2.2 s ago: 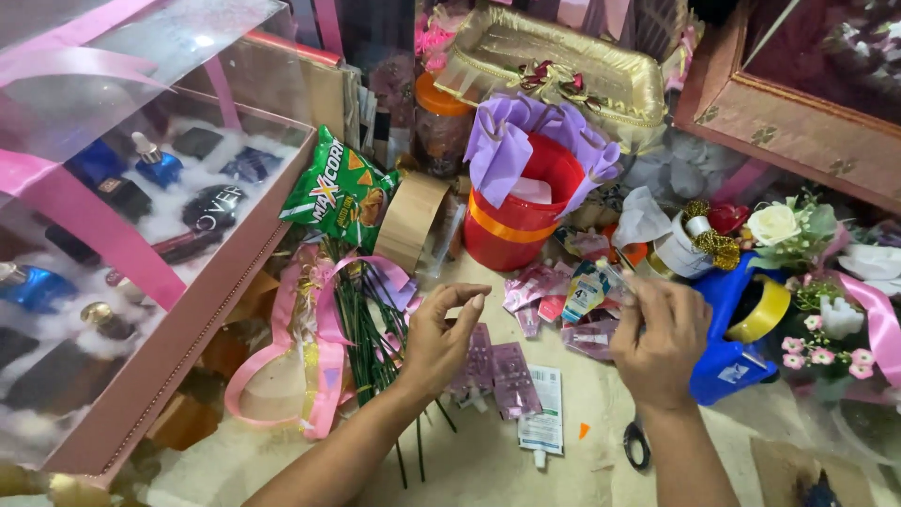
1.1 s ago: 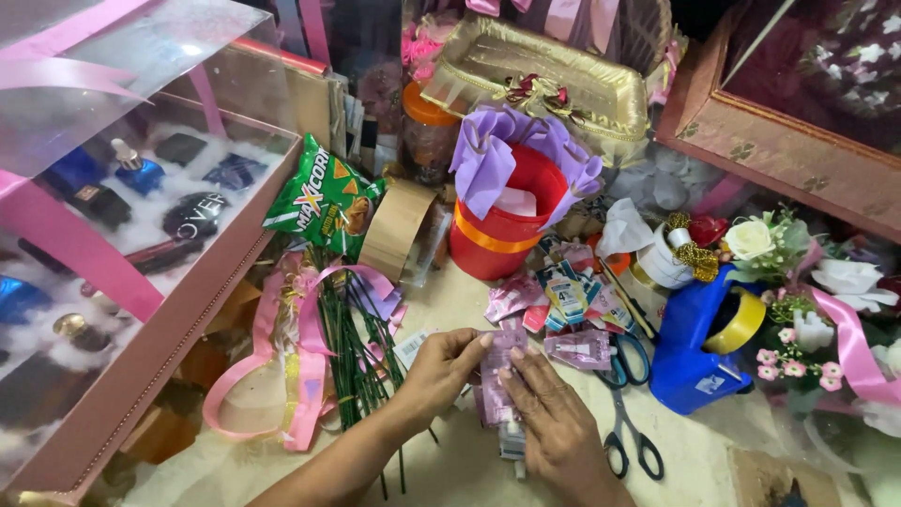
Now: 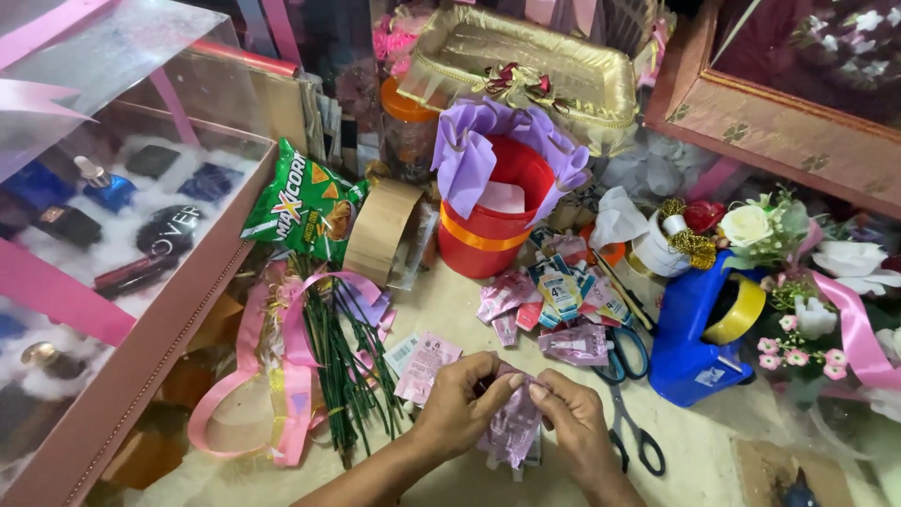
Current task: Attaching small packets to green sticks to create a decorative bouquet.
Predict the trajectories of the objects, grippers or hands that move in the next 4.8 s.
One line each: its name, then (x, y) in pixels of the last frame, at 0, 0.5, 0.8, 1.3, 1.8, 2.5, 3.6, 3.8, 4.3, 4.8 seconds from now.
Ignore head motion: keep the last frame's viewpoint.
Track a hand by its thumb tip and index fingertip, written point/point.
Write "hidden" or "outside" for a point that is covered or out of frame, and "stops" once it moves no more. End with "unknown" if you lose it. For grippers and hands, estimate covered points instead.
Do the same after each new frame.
shiny purple sachet: (514, 421) (505, 423) (509, 419) (516, 386) (513, 385) (516, 419) (524, 428) (522, 431) (522, 416) (522, 415)
left hand: (519, 376)/(512, 391) (518, 381)/(512, 384) (518, 377)/(522, 384) (506, 370)/(510, 365) (510, 369)/(523, 367) (524, 397)/(520, 413) (523, 394)/(539, 410) (523, 400)/(539, 403) (521, 390)/(534, 392) (520, 394)/(526, 401)
right hand: (533, 388)/(536, 415) (526, 397)/(533, 415) (528, 388)/(534, 409) (533, 383)/(536, 406) (527, 383)/(516, 381) (534, 386)/(521, 380) (551, 396)/(537, 396) (544, 397)/(533, 402) (554, 382)/(532, 350) (539, 387)/(542, 397)

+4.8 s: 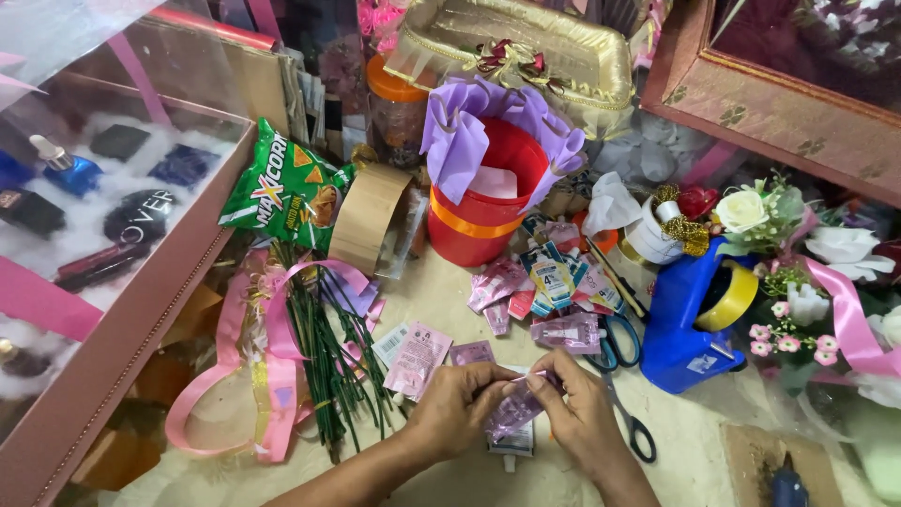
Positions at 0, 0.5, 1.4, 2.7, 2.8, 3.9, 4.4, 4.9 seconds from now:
shiny purple sachet: (515, 406) (523, 411) (503, 382) (502, 400) (501, 400) (495, 403) (505, 394) (504, 389)
left hand: (513, 384)/(519, 391) (514, 390)/(533, 386) (497, 356)/(495, 363) (502, 363)/(504, 384) (498, 363)/(503, 379) (487, 360)/(486, 381) (501, 363)/(517, 372) (496, 355)/(505, 365)
right hand: (532, 376)/(535, 386) (538, 372)/(541, 387) (538, 376)/(525, 374) (517, 383)/(510, 343) (517, 386)/(506, 350) (510, 385)/(490, 355) (521, 375)/(506, 355) (541, 372)/(518, 339)

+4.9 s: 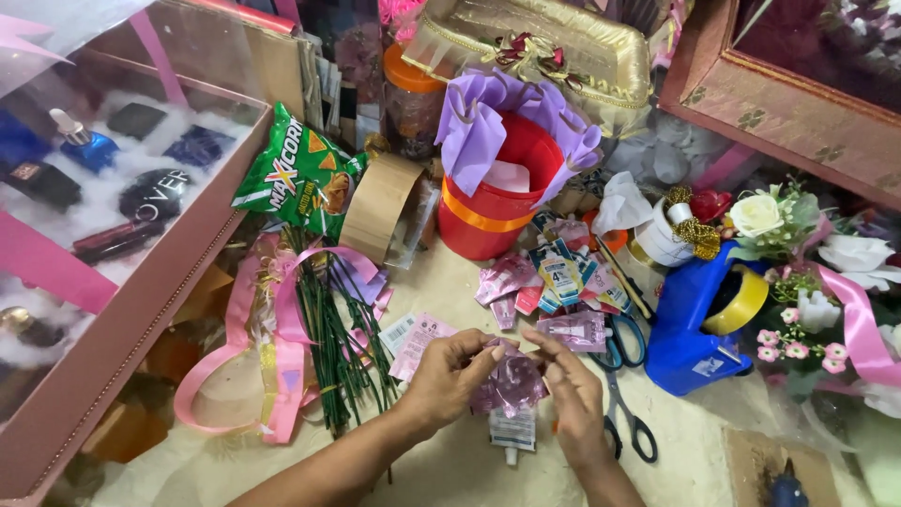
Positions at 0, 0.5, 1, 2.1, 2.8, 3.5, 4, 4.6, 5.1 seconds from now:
shiny purple sachet: (511, 382) (509, 399) (504, 395) (500, 384) (501, 390) (503, 395) (501, 403) (493, 382) (497, 385)
left hand: (504, 348)/(513, 358) (511, 363)/(513, 380) (503, 359)/(511, 370) (503, 351)/(512, 360) (512, 360)/(511, 368) (507, 361)/(515, 362) (507, 368)/(511, 371) (502, 347)/(502, 352) (505, 347)/(505, 350)
right hand: (549, 367)/(526, 333) (530, 382)/(525, 358) (515, 373)/(516, 390) (525, 368)/(492, 364) (512, 375)/(517, 393) (518, 373)/(525, 394) (514, 370)/(514, 386) (508, 369)/(526, 394) (509, 349)/(504, 315)

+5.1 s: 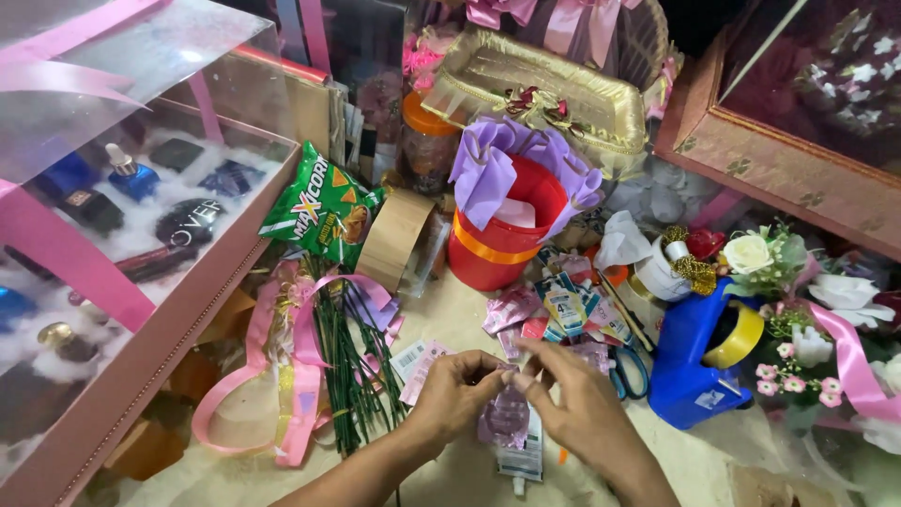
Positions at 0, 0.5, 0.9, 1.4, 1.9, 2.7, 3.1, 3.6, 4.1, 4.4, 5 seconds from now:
shiny purple sachet: (504, 411) (510, 416) (516, 417) (526, 416) (530, 409) (526, 408) (523, 411) (515, 423) (512, 404) (511, 411) (501, 405)
left hand: (511, 374)/(512, 377) (515, 387)/(528, 375) (517, 395)/(511, 376) (524, 405)/(514, 414) (513, 395)/(519, 395) (520, 389)/(521, 395) (518, 386)/(512, 405) (513, 391)/(509, 397) (508, 374)/(505, 380) (513, 380)/(515, 381) (504, 368)/(501, 375)
right hand: (517, 374)/(511, 342) (521, 384)/(521, 372) (526, 383)/(529, 396) (542, 381)/(547, 394) (543, 380)/(547, 387) (542, 375)/(542, 387) (542, 377)/(540, 390) (524, 387)/(524, 396) (522, 383)/(517, 396) (519, 387)/(522, 401) (521, 397)/(530, 410)

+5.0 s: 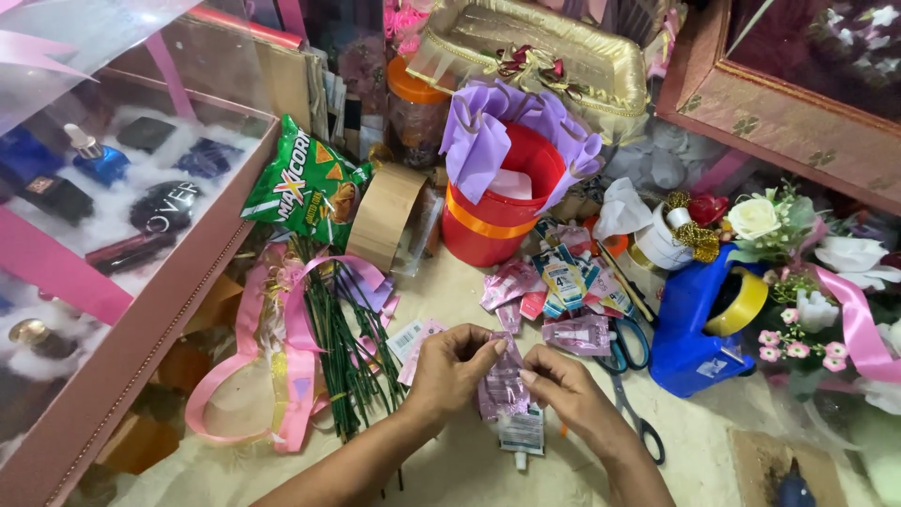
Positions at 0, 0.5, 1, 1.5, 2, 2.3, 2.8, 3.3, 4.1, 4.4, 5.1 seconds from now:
small piece of clear tape: hidden hidden hidden hidden (744, 347) (732, 357) (731, 360) (730, 361) (730, 361) (727, 361) (697, 360)
right hand: (522, 372)/(532, 385) (521, 367)/(536, 383) (629, 336)/(624, 330) (731, 329)/(726, 354) (747, 347)/(734, 349) (737, 366)/(731, 372) (722, 364)/(713, 385) (716, 365)/(707, 377) (715, 367)/(708, 381) (716, 364)/(703, 383) (686, 362)/(675, 394)

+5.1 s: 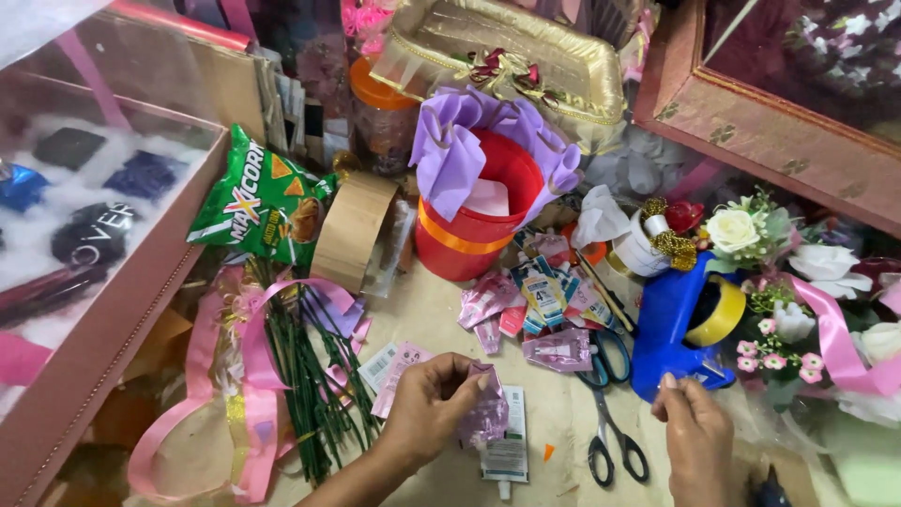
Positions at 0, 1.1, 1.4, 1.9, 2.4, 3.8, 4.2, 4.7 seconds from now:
shiny purple sachet: (483, 407) (472, 387) (470, 384) (471, 384) (480, 416) (473, 410) (475, 412) (467, 415)
small piece of clear tape: (680, 376) (512, 397) (507, 396) (502, 387) (489, 386) (476, 371) (475, 368) hidden
left hand: (488, 378)/(489, 384) (489, 404)/(489, 410) (486, 404)/(488, 405) (484, 402)/(487, 400) (483, 389)/(479, 393) (472, 369)/(472, 364) (477, 374)/(484, 362) (472, 363)/(476, 364)
right hand: (669, 378)/(659, 411) (513, 394)/(549, 419) (508, 395)/(546, 415) (513, 395)/(540, 409) (502, 375)/(500, 402) (479, 390)/(486, 376) (480, 388)/(486, 378) (479, 386)/(479, 374)

